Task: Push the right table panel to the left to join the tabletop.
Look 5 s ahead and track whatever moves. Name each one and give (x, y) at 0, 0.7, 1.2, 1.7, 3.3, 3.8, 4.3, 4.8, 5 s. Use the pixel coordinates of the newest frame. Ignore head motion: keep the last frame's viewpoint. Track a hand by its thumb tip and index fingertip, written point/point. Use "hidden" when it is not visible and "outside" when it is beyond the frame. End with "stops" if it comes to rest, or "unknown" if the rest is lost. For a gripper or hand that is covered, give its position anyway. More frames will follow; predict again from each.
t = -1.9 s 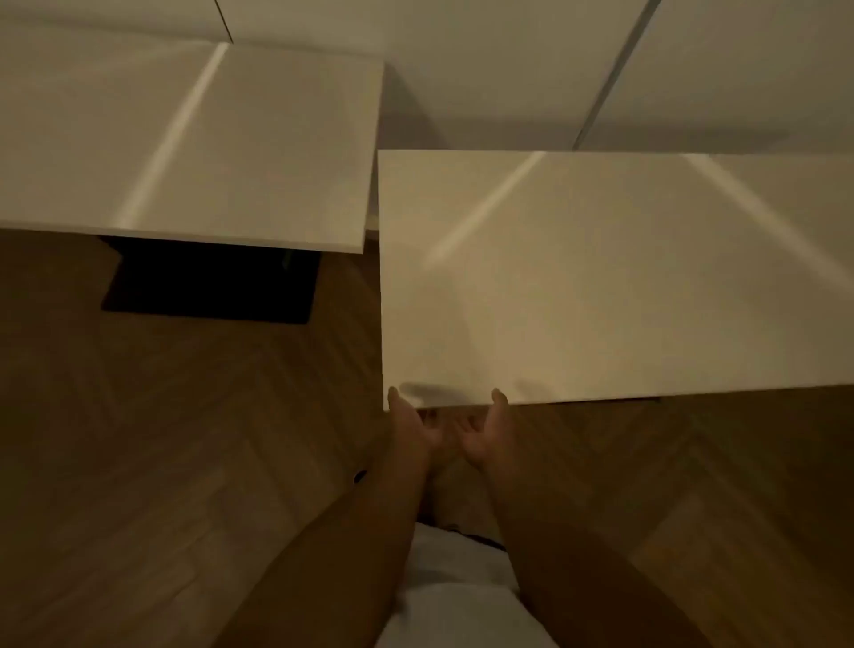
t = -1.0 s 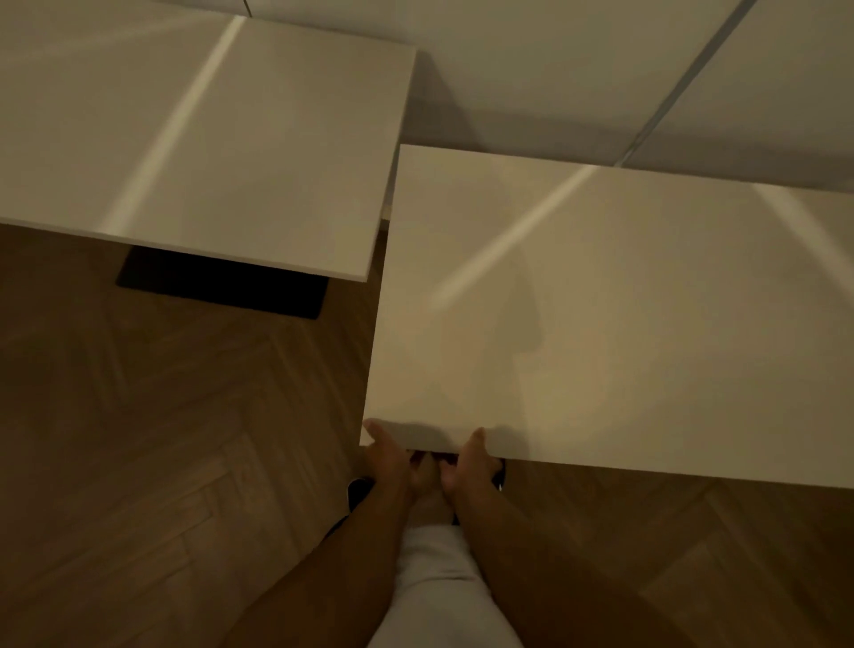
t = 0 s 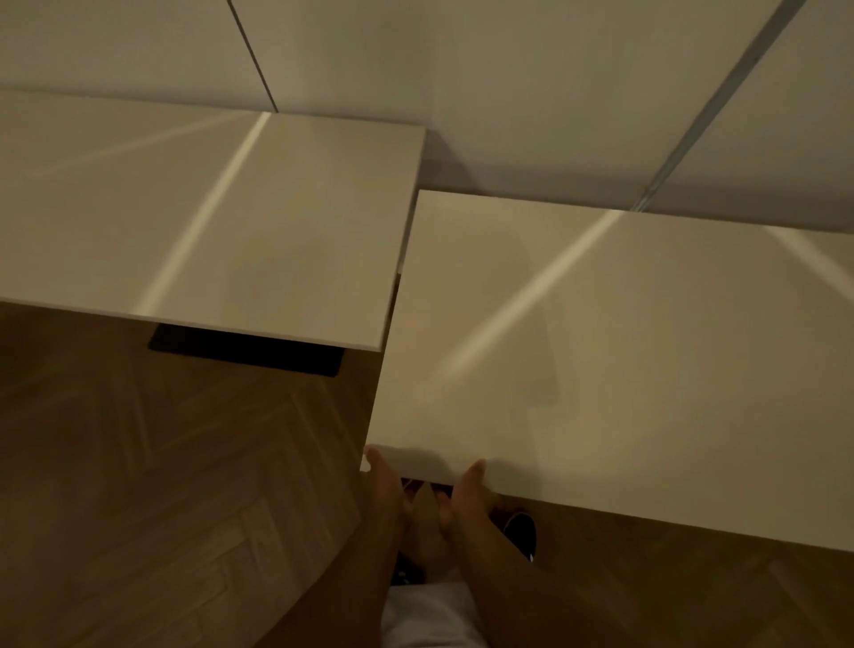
white rectangular table: (667, 354) (662, 349) (679, 361) (721, 368) (785, 376) (754, 364) (754, 358) (768, 342) (765, 342)
left hand: (374, 446)/(400, 460) (373, 435)/(397, 445) (407, 443)/(423, 443) (474, 475)/(489, 487) (692, 479)/(711, 494) (683, 471)/(673, 491) (680, 467)/(673, 499) (698, 451)/(702, 478) (689, 450)/(704, 481)
right hand: (477, 460)/(478, 485) (465, 449)/(458, 467) (492, 463)/(473, 488) (605, 487)/(580, 502) (835, 499)/(762, 506) (810, 491)/(773, 500) (807, 489)/(781, 512) (816, 469)/(790, 485) (806, 469)/(783, 484)

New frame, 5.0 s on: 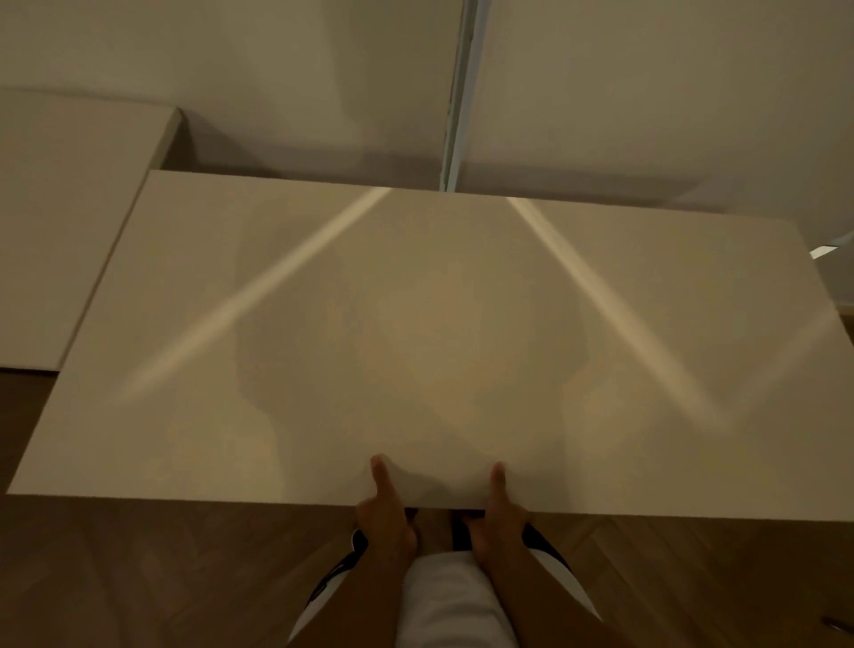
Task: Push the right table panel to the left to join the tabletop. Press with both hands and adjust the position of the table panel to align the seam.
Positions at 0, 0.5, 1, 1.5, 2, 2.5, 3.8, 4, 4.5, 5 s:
white rectangular table: (447, 339) (446, 342) (442, 353) (457, 366) (447, 379) (454, 387) (449, 362) (448, 360) (452, 353) (467, 349)
left hand: (378, 456)/(400, 486) (377, 459)/(400, 481) (394, 493)/(387, 518) (442, 512)/(434, 435) (442, 511)/(433, 437) (443, 512)/(433, 435) (448, 479)/(439, 412) (445, 475)/(438, 408) (435, 464)/(432, 401) (434, 460)/(430, 397)
right hand: (493, 464)/(493, 477) (494, 469)/(495, 491) (497, 510)/(493, 513) (513, 515)/(529, 440) (511, 508)/(527, 444) (510, 513)/(527, 444) (518, 484)/(534, 419) (515, 483)/(528, 416) (504, 471)/(523, 411) (506, 473)/(523, 409)

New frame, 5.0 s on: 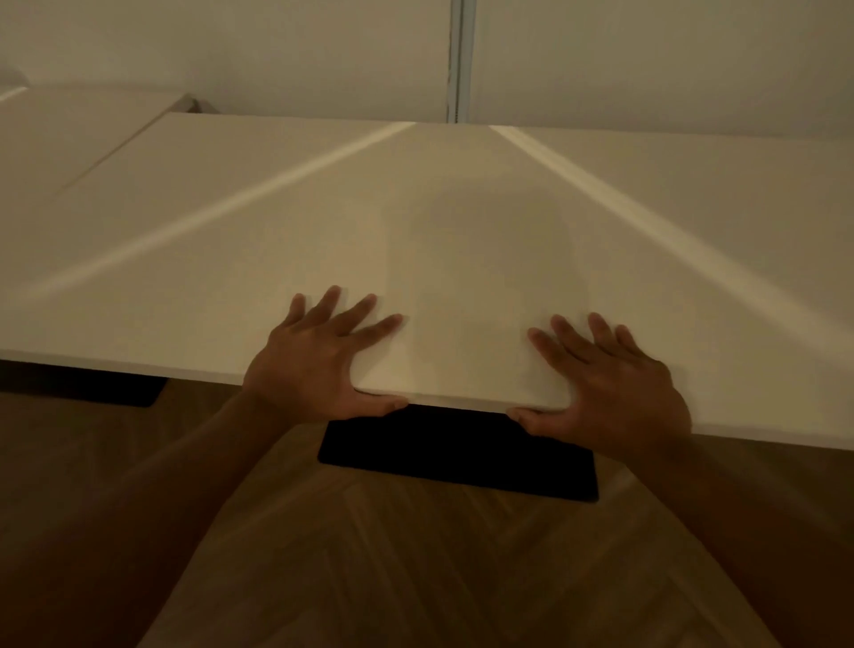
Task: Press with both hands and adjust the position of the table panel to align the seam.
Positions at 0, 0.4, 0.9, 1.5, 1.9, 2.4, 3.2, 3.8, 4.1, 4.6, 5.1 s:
white rectangular table: (451, 247) (519, 258) (612, 264) (604, 259) (601, 240) (597, 243) (401, 238) (319, 239) (318, 239) (318, 232) (311, 233)
left hand: (400, 400)/(398, 308) (486, 431)/(480, 337) (683, 411)/(660, 313) (679, 421)/(661, 318) (692, 393)/(666, 299) (699, 395)/(663, 302) (313, 378)/(315, 291) (228, 368)/(223, 281) (227, 362)/(223, 277) (228, 348)/(225, 267) (224, 346)/(223, 267)
right hand: (511, 413)/(534, 326) (551, 421)/(566, 317) (756, 440)/(791, 317) (742, 428)/(736, 324) (747, 397)/(739, 302) (745, 398)/(745, 302) (350, 386)/(365, 300) (214, 370)/(245, 296) (208, 362)/(237, 292) (203, 348)/(235, 283) (202, 347)/(235, 281)

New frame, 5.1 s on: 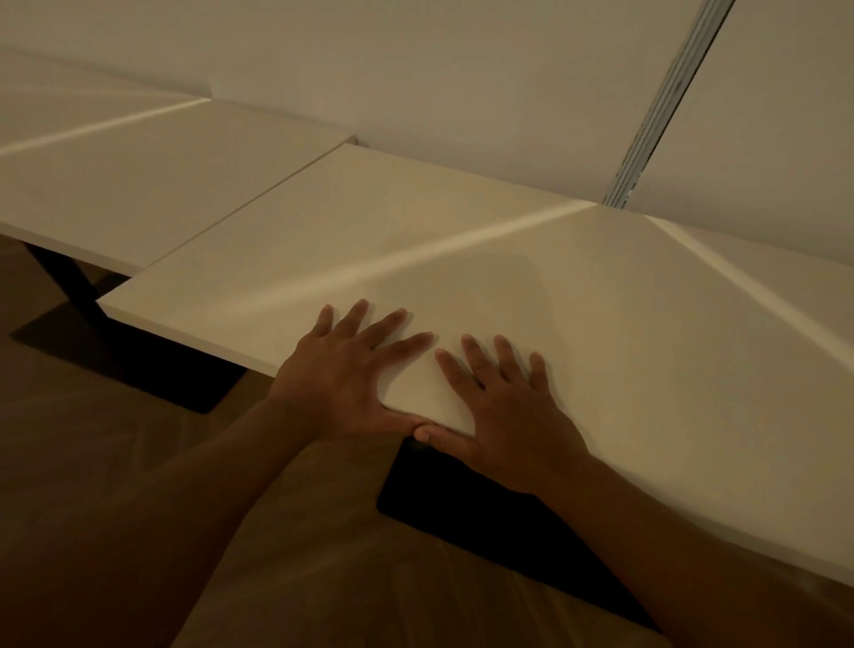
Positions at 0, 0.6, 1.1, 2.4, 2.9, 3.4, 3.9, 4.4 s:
white rectangular table: (560, 323) (664, 342) (773, 375) (814, 373) (810, 371) (694, 336) (557, 314) (525, 296)
left hand: (426, 421)/(429, 330) (588, 520)/(601, 398) (851, 575)/(814, 444) outside/(834, 436) outside/(816, 434) (654, 510)/(675, 417) (379, 413)/(395, 313) (371, 389)/(390, 300)
right hand: (421, 426)/(442, 349) (700, 525)/(714, 419) outside outside outside (769, 563)/(749, 457) (397, 409)/(410, 342) (385, 379)/(398, 335)

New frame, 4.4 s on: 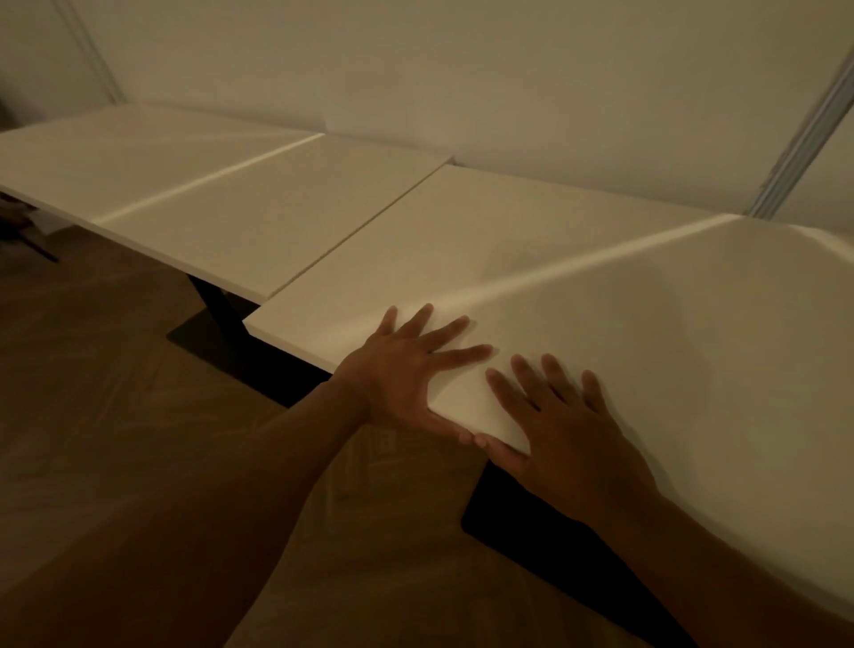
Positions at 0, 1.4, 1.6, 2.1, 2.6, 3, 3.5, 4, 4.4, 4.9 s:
white rectangular table: (654, 345) (643, 364) (642, 365) (634, 352) (622, 339) (619, 341) (624, 323) (635, 324) (671, 338) (702, 356)
left hand: (468, 434)/(491, 339) (469, 414)/(488, 329) (469, 411)/(488, 332) (440, 406)/(468, 331) (348, 371)/(381, 299) (344, 369)/(380, 302) (355, 364)/(386, 294) (356, 363)/(390, 292) (396, 379)/(428, 304) (681, 525)/(721, 422)
right hand: (485, 429)/(498, 376) (480, 429)/(502, 372) (483, 425)/(503, 374) (475, 397)/(500, 376) (376, 387)/(423, 324) (374, 386)/(414, 331) (381, 375)/(421, 327) (387, 373)/(425, 327) (479, 399)/(516, 345) (839, 570)/outside

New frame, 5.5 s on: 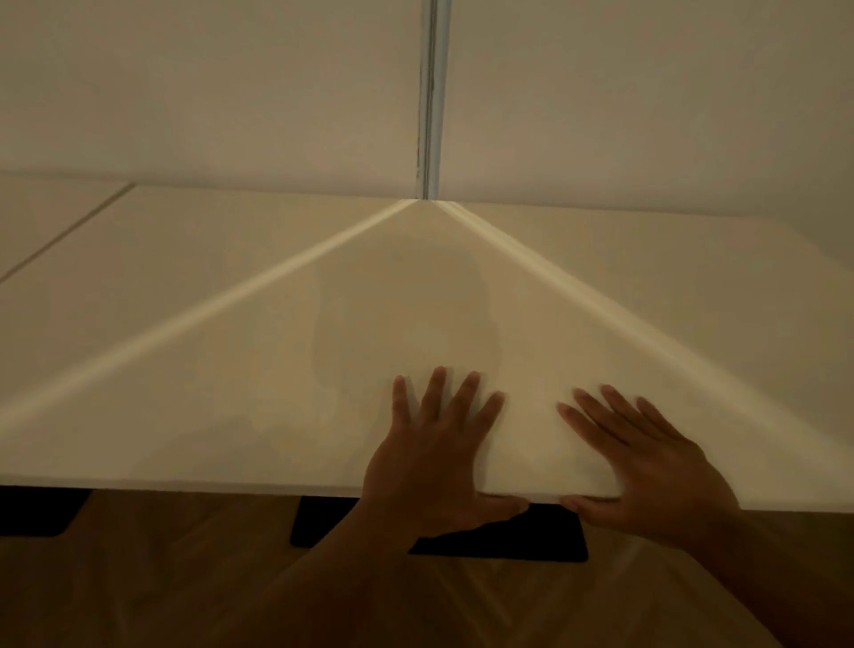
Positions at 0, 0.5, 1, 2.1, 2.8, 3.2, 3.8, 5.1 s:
white rectangular table: (434, 331) (427, 322) (426, 320) (429, 326) (422, 323) (422, 323) (367, 332) (271, 319)
left hand: (527, 501)/(499, 388) (521, 500)/(496, 392) (524, 494)/(498, 388) (531, 478)/(500, 381) (502, 460)/(477, 384) (65, 463)/(102, 408) (36, 480)/(25, 381) (51, 433)/(31, 359)
right hand: (564, 499)/(566, 410) (565, 494)/(573, 415) (577, 492)/(574, 407) (582, 458)/(592, 405) (541, 485)/(539, 407) (196, 514)/(197, 400) (41, 482)/(89, 414) (85, 431)/(125, 381)

